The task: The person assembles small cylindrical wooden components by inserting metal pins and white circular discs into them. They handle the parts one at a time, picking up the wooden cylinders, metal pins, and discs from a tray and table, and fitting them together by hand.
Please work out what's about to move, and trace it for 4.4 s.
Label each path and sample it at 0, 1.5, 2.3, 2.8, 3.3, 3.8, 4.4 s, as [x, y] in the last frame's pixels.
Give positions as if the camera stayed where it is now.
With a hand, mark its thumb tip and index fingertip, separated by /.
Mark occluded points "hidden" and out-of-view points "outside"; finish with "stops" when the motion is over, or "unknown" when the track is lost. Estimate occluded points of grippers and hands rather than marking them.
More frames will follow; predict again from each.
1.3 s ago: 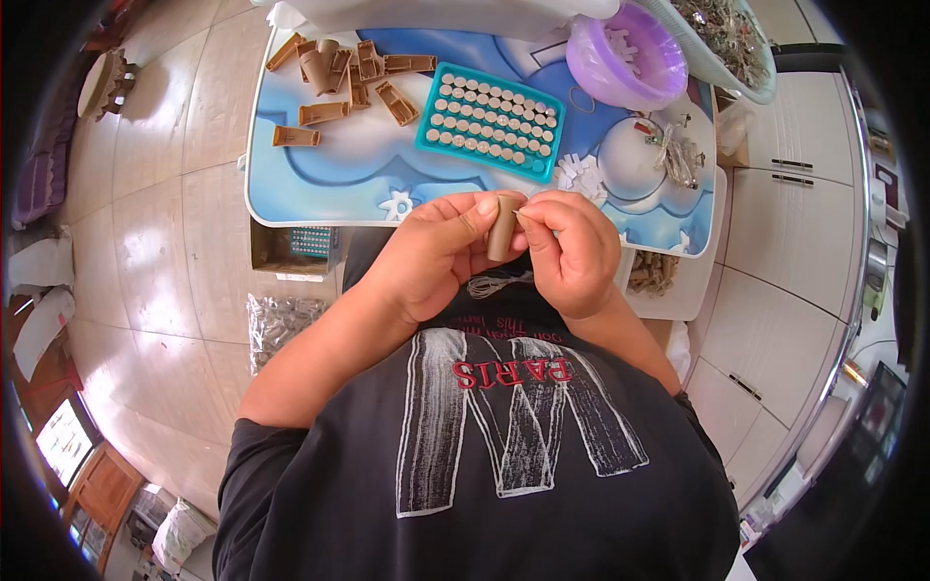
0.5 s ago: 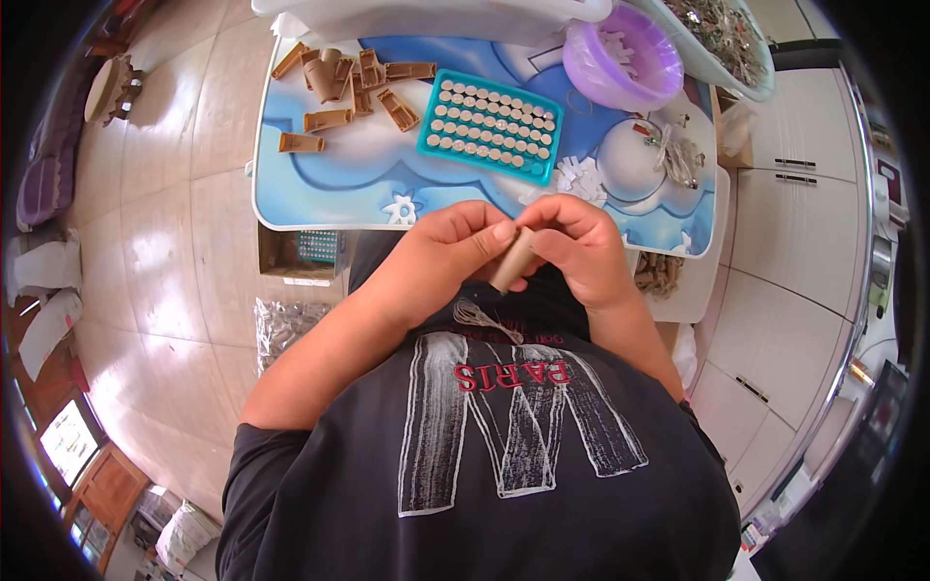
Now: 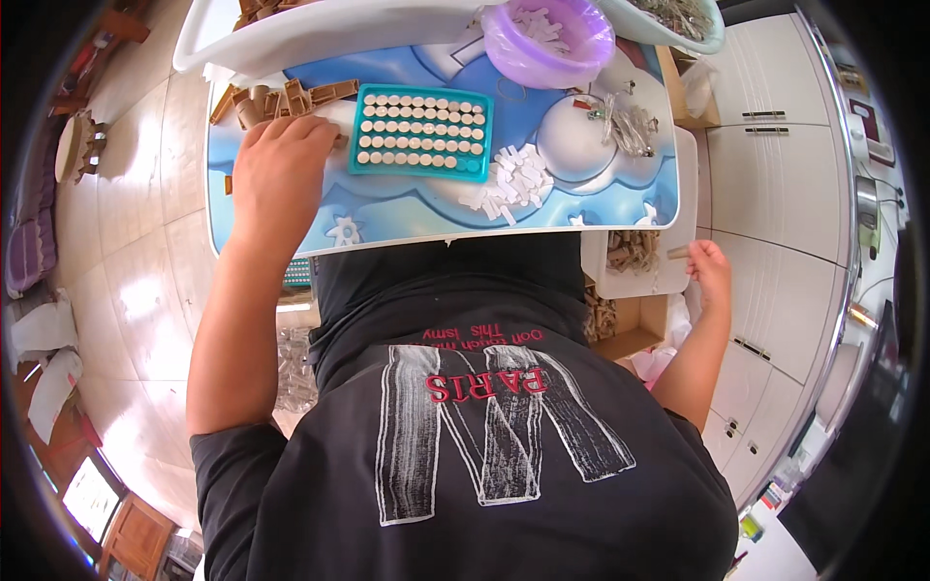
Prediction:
LED wire bundle with circuit board: hidden [662, 139] [706, 152] [678, 222] hidden hidden hidden
left hand: [318, 148]/[330, 128] [493, 226]/[515, 227] [614, 162]/[613, 136] [633, 161]/[630, 145] [616, 162]/[626, 129] [567, 284]/[582, 280] [418, 305]/[414, 297]
right hand: [690, 243]/[690, 246] [667, 161]/[649, 142] [711, 173]/[686, 159] [692, 192]/[663, 209] [698, 214]/[682, 221] [554, 277]/[545, 284] [522, 285]/[525, 277]

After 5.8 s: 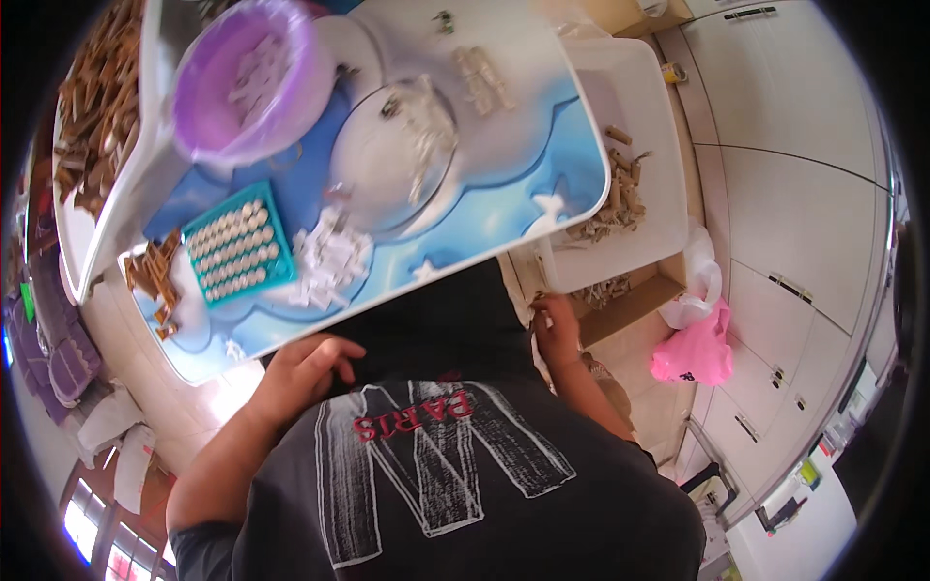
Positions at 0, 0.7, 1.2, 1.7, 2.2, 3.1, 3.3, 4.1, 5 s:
brown half-cylinder shell: hidden [274, 355] [254, 351] [253, 355] [251, 365] [265, 359] [265, 362] [259, 341] [282, 354]
LED wire bundle with circuit board: [539, 301] [301, 345] [307, 374] [296, 380] [288, 399] [286, 411] [285, 414] [291, 393] [290, 394]
left hand: [333, 340]/[355, 356] [290, 347]/[301, 337] [259, 342]/[275, 327] [260, 345]/[274, 329] [228, 348]/[250, 327] [235, 344]/[263, 314] [236, 345]/[264, 318] [230, 331]/[250, 305] [256, 339]/[280, 312]
right hand: [540, 309]/[536, 304] [330, 370]/[315, 369] [298, 354]/[279, 332] [292, 346]/[281, 330] [284, 342]/[273, 342] [266, 338]/[256, 340] [264, 341]/[254, 345] [285, 369]/[276, 363] [277, 337]/[270, 333]

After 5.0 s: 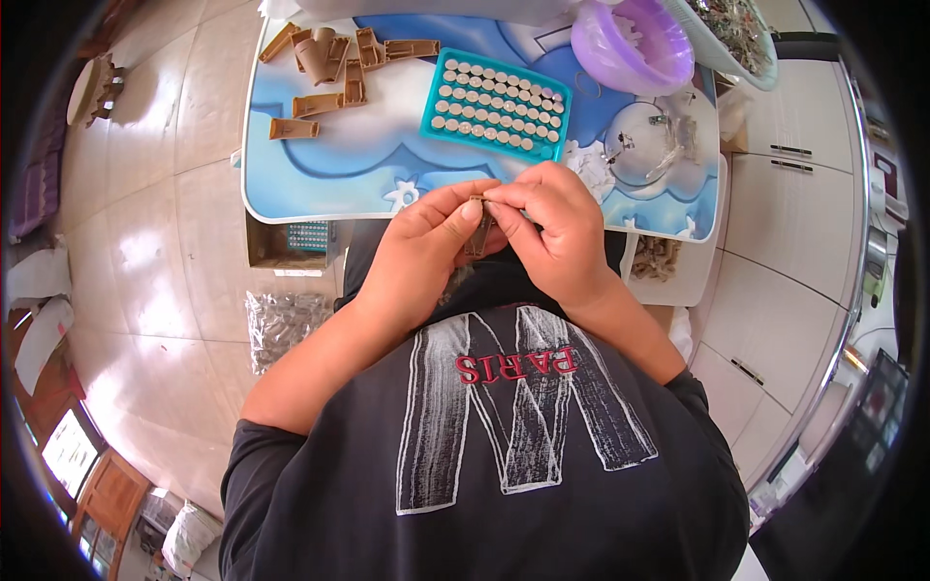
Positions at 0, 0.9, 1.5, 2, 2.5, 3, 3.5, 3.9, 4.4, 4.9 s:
brown half-cylinder shell: [477, 228] [464, 205] [467, 202] [463, 206] [467, 201] [465, 205] [456, 210] [403, 208] [360, 219] [448, 201]
brown half-cylinder shell: [295, 129] [295, 129] [295, 129] [295, 129] [295, 129] [295, 129] [295, 129] [295, 129] [288, 136] [466, 190]
LED wire bundle with circuit board: [458, 276] [451, 258] [451, 259] [454, 258] [454, 257] [454, 258] [448, 262] [415, 263] [378, 272] [443, 264]
silver button battery: [527, 144] [470, 185] [470, 187] [470, 185] [470, 183] hidden hidden hidden hidden hidden
silver button battery: hidden hidden [516, 141] [467, 185] [470, 190] hidden hidden hidden hidden hidden
silver button battery: hidden hidden hidden [501, 137] [502, 134] [469, 179] [457, 189] hidden hidden hidden
left hand: [470, 197]/[496, 190] [452, 176]/[477, 174] [453, 176]/[476, 174] [450, 177]/[478, 173] [451, 175]/[477, 174] [453, 175]/[481, 178] [448, 178]/[475, 176] [390, 182]/[419, 178] [337, 198]/[369, 189] [429, 169]/[467, 171]
right hand: [498, 206]/[502, 198] [484, 194]/[495, 187] [523, 151]/[528, 140] [482, 191]/[484, 183] [513, 143]/[517, 131] [483, 184]/[494, 179] [468, 190]/[477, 182] [420, 173]/[415, 160] [325, 134]/[323, 121] [479, 212]/[483, 193]

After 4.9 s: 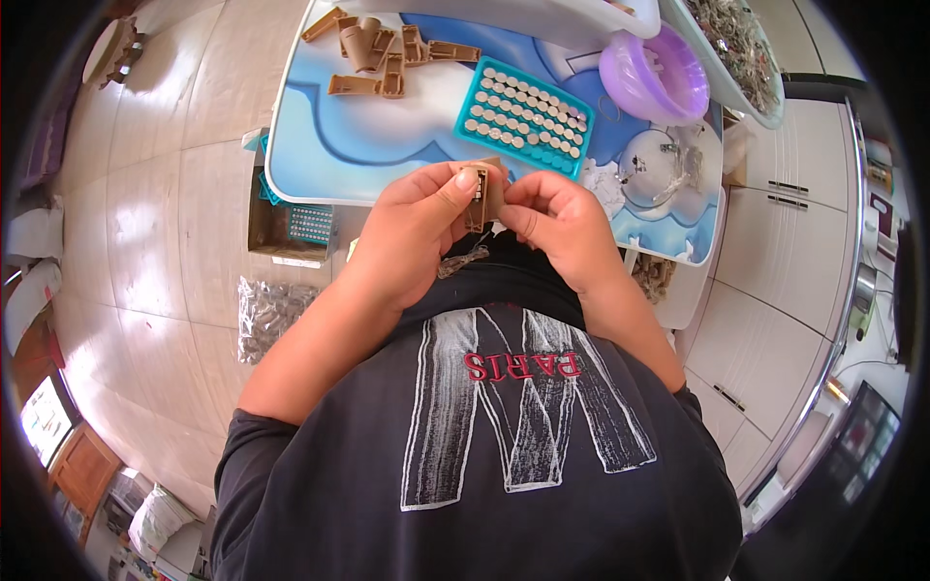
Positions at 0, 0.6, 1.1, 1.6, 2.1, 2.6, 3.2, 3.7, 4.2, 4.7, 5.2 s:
brown half-cylinder shell: [475, 200] [512, 200] [515, 202] [517, 202] [519, 205] [534, 203] [549, 200] [543, 201] [556, 219] [531, 228] [519, 218]
brown half-cylinder shell: [494, 192] [558, 199] [540, 200] [525, 202] [525, 205] [540, 199] [554, 195] [547, 198] [561, 217] [537, 226] [525, 217]
LED wire bundle with circuit board: [464, 260] [502, 259] [503, 260] [499, 263] [500, 264] hidden hidden hidden hidden [479, 277] [502, 288]
left hand: [463, 167]/[495, 174] [513, 169]/[535, 177] [498, 152]/[540, 176] [499, 159]/[537, 180] [512, 173]/[536, 179] [536, 224]/[527, 151] [530, 227]/[529, 194] [533, 228]/[525, 205] [530, 227]/[534, 206] [519, 207]/[527, 204] [511, 196]/[533, 183]
right hand: [502, 215]/[506, 198] [539, 239]/[577, 158] [526, 240]/[564, 165] [518, 236]/[546, 166] [516, 240]/[545, 166] [541, 218]/[545, 172] [576, 205]/[563, 174] [572, 195]/[559, 174] [554, 229]/[551, 195] [572, 225]/[598, 183] [597, 214]/[604, 194]

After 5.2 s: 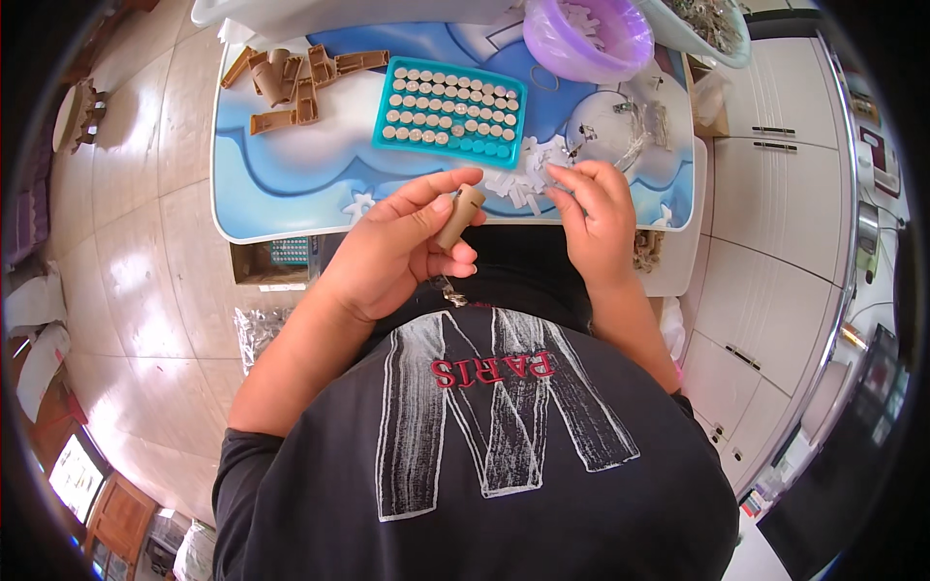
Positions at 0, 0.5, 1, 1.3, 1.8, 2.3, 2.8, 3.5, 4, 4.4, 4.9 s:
brown half-cylinder shell: [459, 216] [454, 219] [454, 221] [447, 220] [454, 220] [457, 223] [460, 224] [509, 222] hidden hidden hidden
brown half-cylinder shell: [461, 216] [456, 219] [455, 221] [449, 220] [455, 220] [458, 223] [461, 223] [509, 222] hidden hidden hidden
brown half-cylinder shell: [305, 102] [305, 102] [305, 102] [305, 102] [305, 102] [305, 102] [305, 102] [305, 102] [300, 82] [432, 266] [437, 245]
LED wire bundle with circuit board: [452, 293] [452, 291] [460, 285] [465, 280] [472, 282] [472, 287] [470, 291] [441, 277] hidden hidden hidden
small white plastic tab: hidden [534, 177] [539, 182] [472, 209] [471, 205] [469, 208] [471, 209] hidden hidden hidden hidden
left hand: [442, 197]/[472, 176] [444, 193]/[473, 185] [442, 190]/[471, 186] [433, 186]/[462, 186] [438, 186]/[475, 185] [439, 187]/[476, 186] [441, 185]/[470, 193] [415, 168]/[415, 164] [293, 107]/[286, 101] [389, 255]/[406, 251] [493, 272]/[517, 263]
right hand: [553, 195]/[555, 172] [545, 185]/[544, 173] [549, 178]/[554, 171] [485, 209]/[495, 204] [483, 208]/[492, 201] [479, 209]/[488, 201] [477, 207]/[487, 202] [559, 216]/[552, 177] [694, 249]/[696, 239] [611, 152]/[610, 127] [723, 115]/[731, 99]

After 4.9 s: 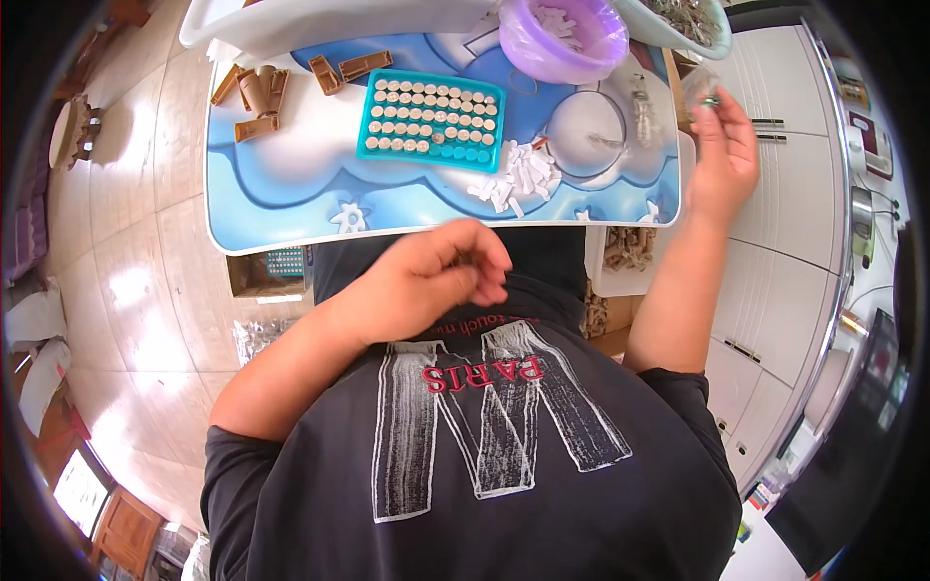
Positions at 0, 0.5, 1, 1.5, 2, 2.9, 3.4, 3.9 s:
brown half-cylinder shell: [420, 251] [424, 233] [429, 218] [414, 212] hidden hidden [418, 236] [423, 239]
LED wire bundle with circuit board: [706, 96] [702, 97] [583, 143] [469, 224] [442, 230] [419, 311] stops
left hand: [477, 275]/[501, 265] [453, 204]/[465, 214] [471, 211]/[482, 198] [456, 201]/[458, 193] [440, 198]/[450, 195] [418, 195]/[465, 228] [392, 177]/[442, 181] [395, 173]/[451, 180]
right hand: [705, 109]/[712, 92] [689, 108]/[708, 88] [583, 154]/[586, 146] [470, 238]/[476, 233] [455, 237]/[471, 238] [465, 209]/[467, 197] [455, 217]/[465, 210] [446, 215]/[452, 208]

